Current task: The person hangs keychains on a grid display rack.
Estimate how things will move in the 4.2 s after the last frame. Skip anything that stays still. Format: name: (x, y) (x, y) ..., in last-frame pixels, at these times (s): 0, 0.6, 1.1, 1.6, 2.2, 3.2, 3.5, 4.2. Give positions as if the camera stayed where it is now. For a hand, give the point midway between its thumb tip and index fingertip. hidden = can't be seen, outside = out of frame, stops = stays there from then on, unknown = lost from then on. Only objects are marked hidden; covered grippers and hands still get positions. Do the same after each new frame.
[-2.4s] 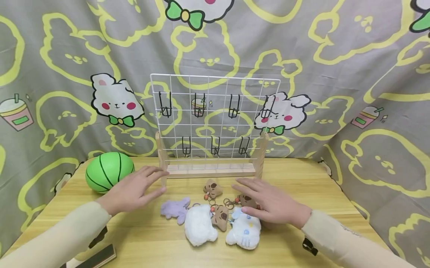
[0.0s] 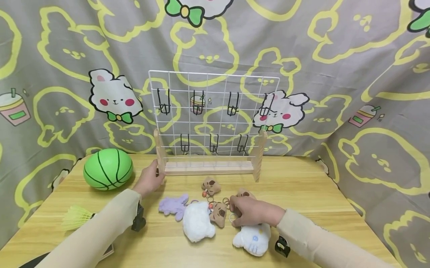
white plush cat keychain: (253, 238) (253, 239) (255, 238) (246, 242) (225, 210) (158, 145) (159, 145) (162, 139)
right hand: (233, 222) (234, 219) (237, 212) (235, 207) (222, 175) (163, 109) (162, 110) (166, 120)

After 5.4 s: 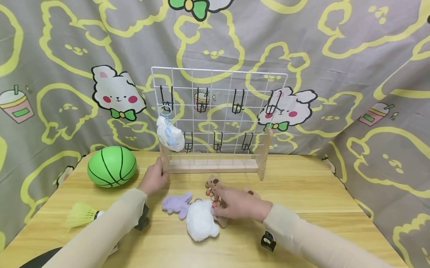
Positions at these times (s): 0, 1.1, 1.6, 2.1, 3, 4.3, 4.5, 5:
brown plush capybara keychain: (221, 217) (225, 211) (230, 210) (231, 210) (225, 219) (208, 156) (205, 144) (202, 137)
right hand: (212, 205) (220, 213) (221, 211) (223, 207) (222, 196) (214, 129) (212, 115) (209, 110)

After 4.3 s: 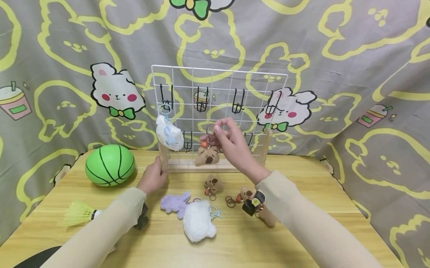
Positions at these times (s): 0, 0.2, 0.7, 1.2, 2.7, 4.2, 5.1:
brown plush capybara keychain: (208, 156) (205, 143) (202, 136) (205, 135) (201, 130) stops
brown plush capybara keychain: (247, 197) (247, 197) (247, 197) (247, 197) hidden (243, 211) (244, 167)
right hand: (214, 128) (212, 114) (209, 109) (213, 115) (233, 205) (236, 189) (246, 142)

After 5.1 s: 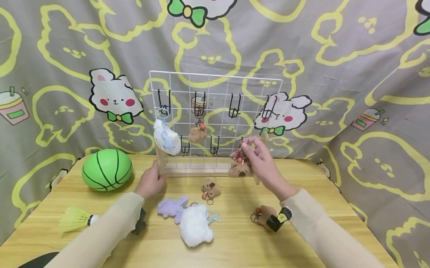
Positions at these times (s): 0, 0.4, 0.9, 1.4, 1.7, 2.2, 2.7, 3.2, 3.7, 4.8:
brown plush capybara keychain: (240, 170) (238, 143) (236, 141) (234, 143) (234, 143) (232, 134) stops
right hand: (242, 145) (246, 117) (242, 117) (240, 127) (243, 132) (236, 156) (213, 190) (209, 217) (211, 219) (216, 211)

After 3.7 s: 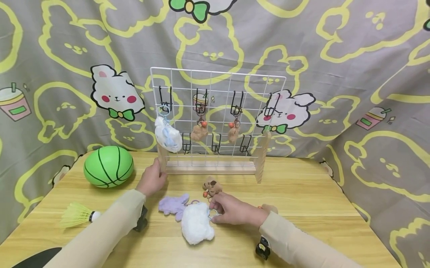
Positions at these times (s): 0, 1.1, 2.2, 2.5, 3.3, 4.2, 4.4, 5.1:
white plush cat keychain: (197, 223) (197, 223) (231, 194) (241, 186) (265, 152) (274, 141) (274, 140) (267, 139)
right hand: (212, 217) (217, 209) (236, 174) (247, 163) (280, 125) (288, 111) (286, 111) (281, 117)

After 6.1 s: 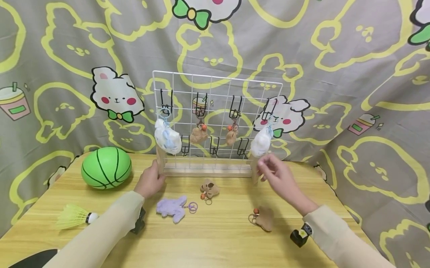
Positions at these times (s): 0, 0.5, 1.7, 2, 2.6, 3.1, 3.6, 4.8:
brown plush capybara keychain: (210, 189) (210, 189) (216, 191) (217, 193) (222, 202) (226, 207) (226, 208) (208, 201)
right hand: (259, 165) (223, 192) (216, 199) (221, 202) (217, 206) (217, 208) (218, 207) (207, 179)

